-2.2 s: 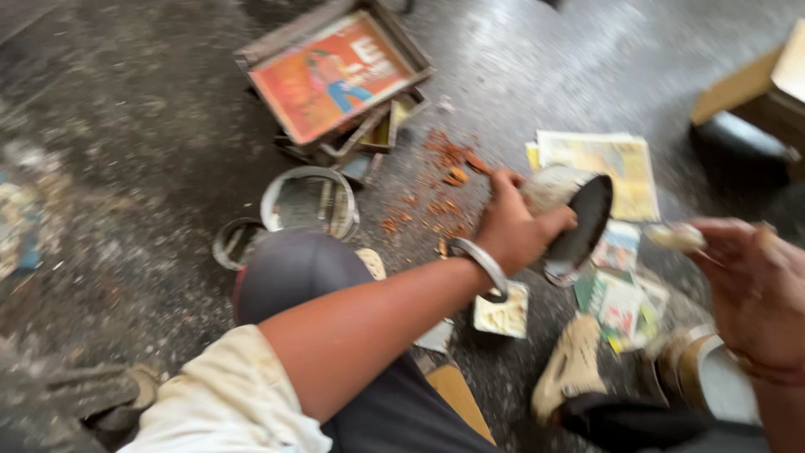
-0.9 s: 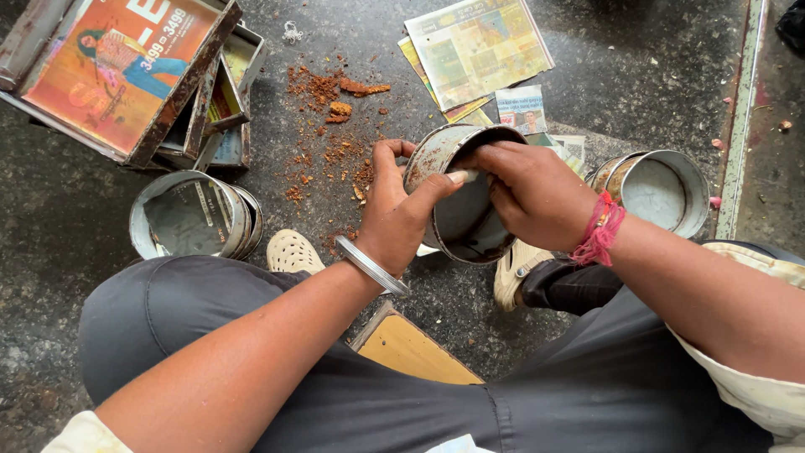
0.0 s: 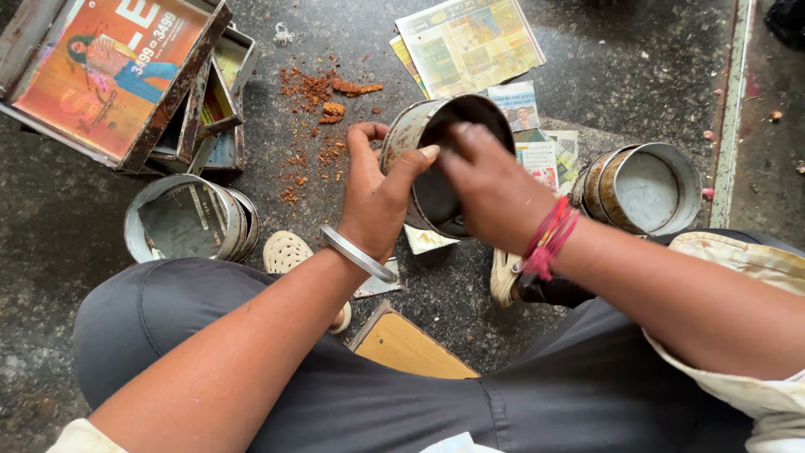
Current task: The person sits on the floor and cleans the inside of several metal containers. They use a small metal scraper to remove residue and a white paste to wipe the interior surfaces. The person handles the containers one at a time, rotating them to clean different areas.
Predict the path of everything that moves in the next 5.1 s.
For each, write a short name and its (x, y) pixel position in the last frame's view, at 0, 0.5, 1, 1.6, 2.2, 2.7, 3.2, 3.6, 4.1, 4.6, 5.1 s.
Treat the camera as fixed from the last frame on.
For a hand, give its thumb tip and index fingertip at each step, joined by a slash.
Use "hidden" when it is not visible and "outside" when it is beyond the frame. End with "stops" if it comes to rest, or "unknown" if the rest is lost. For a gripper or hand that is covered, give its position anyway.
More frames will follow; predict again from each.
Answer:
round metal tin: (447, 161) (443, 161) (437, 155) (443, 158) (445, 122) (441, 109) (434, 101) (433, 101) (423, 77) (424, 106) (425, 118)
left hand: (422, 149)/(389, 130) (418, 148)/(384, 127) (416, 142)/(382, 122) (425, 141)/(393, 118) (412, 111)/(407, 62) (400, 106)/(397, 47) (412, 106)/(406, 42) (424, 113)/(401, 41) (418, 106)/(369, 38) (400, 134)/(393, 63) (416, 142)/(395, 77)
right hand: (467, 194)/(431, 148) (455, 199)/(423, 167) (454, 206)/(424, 179) (456, 187)/(436, 155) (392, 220)/(384, 176) (411, 199)/(408, 149) (413, 212)/(401, 163) (416, 210)/(409, 159) (414, 187)/(402, 159) (437, 211)/(425, 175) (410, 213)/(417, 194)

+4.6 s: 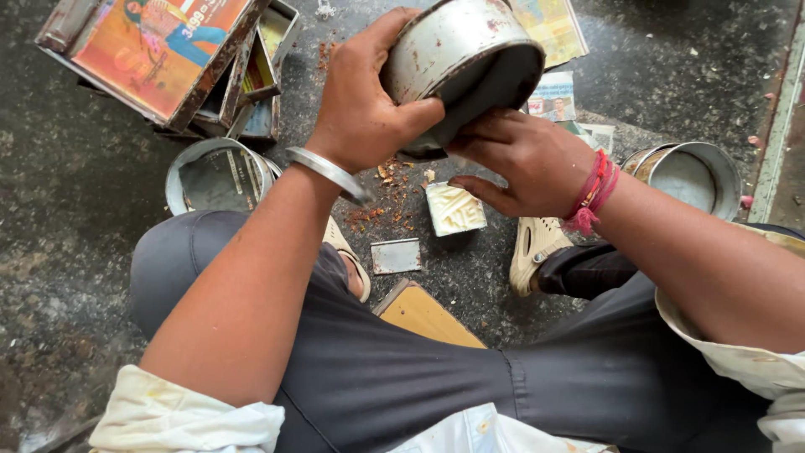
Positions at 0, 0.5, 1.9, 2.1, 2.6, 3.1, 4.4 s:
round metal tin: (463, 73) (461, 87) (453, 80) (453, 79) (455, 82) (460, 82) (420, 65)
left hand: (436, 101)/(435, 28) (450, 112)/(434, 43) (441, 86)/(424, 22) (438, 84)/(422, 24) (440, 85)/(422, 29) (441, 84)/(427, 29) (401, 58)/(383, 23)
right hand: (466, 185)/(456, 148) (437, 187)/(445, 169) (492, 129)/(520, 120) (472, 168)/(479, 153) (487, 121)/(502, 147) (470, 150)/(492, 142) (445, 166)/(433, 135)

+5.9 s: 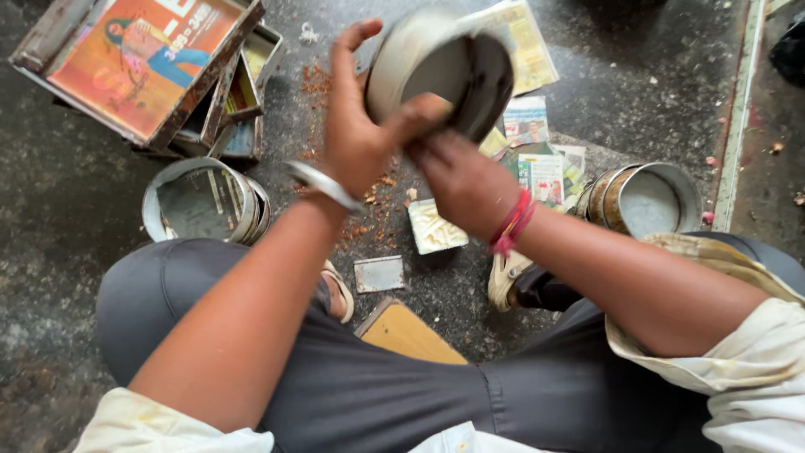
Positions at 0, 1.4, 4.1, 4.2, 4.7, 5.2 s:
round metal tin: (441, 81) (439, 121) (390, 100) (396, 98) (392, 157) (396, 164)
left hand: (423, 116)/(375, 59) (427, 88)/(392, 49) (382, 62)/(375, 74) (380, 60)/(356, 62) (379, 159)/(343, 45) (392, 167)/(370, 50)
right hand: (428, 177)/(408, 153) (433, 205)/(421, 187) (520, 126)/(488, 117) (530, 132)/(494, 121) (554, 46)/(507, 103) (529, 45)/(480, 70)

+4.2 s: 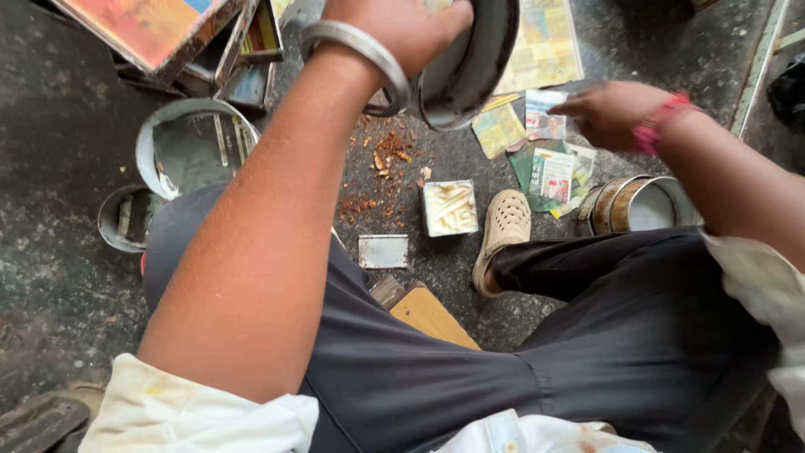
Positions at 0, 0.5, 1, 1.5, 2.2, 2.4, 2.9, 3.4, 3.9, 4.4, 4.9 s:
round metal tin: (465, 60) (457, 126) (459, 135) (456, 142) (458, 143) (457, 145) (455, 137) (461, 137) stops
left hand: (461, 13)/(427, 12) (442, 127)/outside (452, 138)/outside (451, 144)/outside (454, 144)/outside (450, 144)/outside (450, 139)/outside (453, 139)/outside (455, 139)/outside (453, 141)/outside (456, 146)/outside
right hand: (581, 124)/(542, 107) (659, 30)/(577, 88) (640, 24)/(570, 44) (600, 31)/(592, 52) (552, 61)/(554, 73) (568, 76)/(578, 102) (552, 100)/(562, 95) (542, 114)/(551, 108) (539, 118)/(551, 114) (538, 124)/(546, 116) (538, 132)/(541, 126)

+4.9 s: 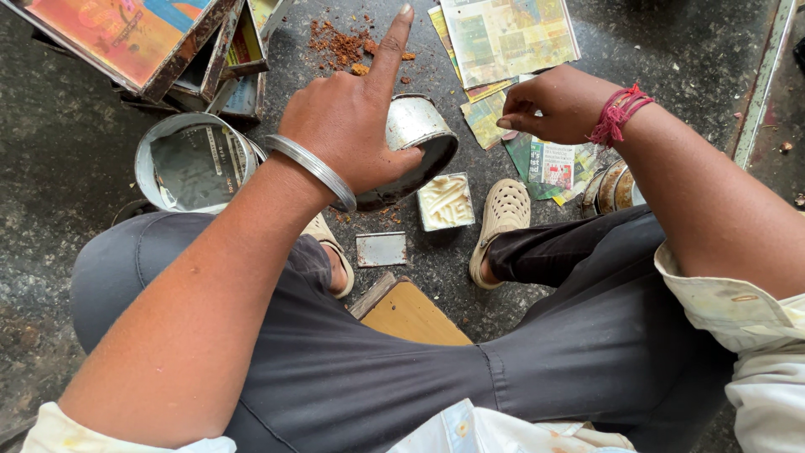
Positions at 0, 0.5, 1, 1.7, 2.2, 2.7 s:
round metal tin: (415, 143) (415, 143) (414, 145) (414, 139) (400, 123) hidden
left hand: (409, 150)/(398, 2) (411, 151)/(400, 5) (411, 154)/(407, 6) (409, 143)/(401, 7) (399, 132)/(371, 50) unknown
right hand: (505, 125)/(511, 118) (503, 129)/(508, 120) (496, 115)/(495, 117) (529, 134)/(528, 130) (449, 174)/(431, 164) (489, 167)/(467, 160)

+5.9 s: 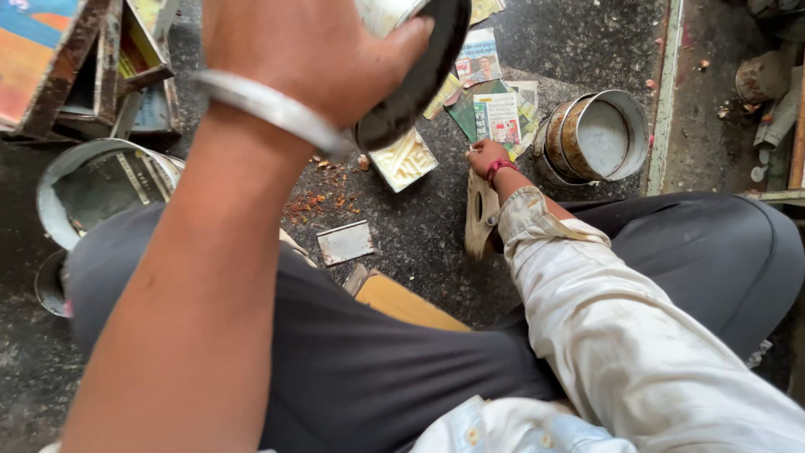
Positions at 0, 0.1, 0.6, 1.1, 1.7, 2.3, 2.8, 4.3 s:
round metal tin: hidden (409, 66) (364, 109) (357, 98) (397, 88) (402, 68) (398, 86) (108, 202)
small yellow newspaper piece: (444, 96) (444, 96) (444, 96) (444, 75) outside (399, 58) (402, 107) (113, 205)
right hand: (468, 152)/(474, 146) (477, 142)/(479, 135) (453, 130)/(446, 122) (450, 98)/(452, 82) (472, 29)/(481, 5) (402, 125)/(393, 90) (405, 126)/(377, 65) (383, 158)/(387, 141)

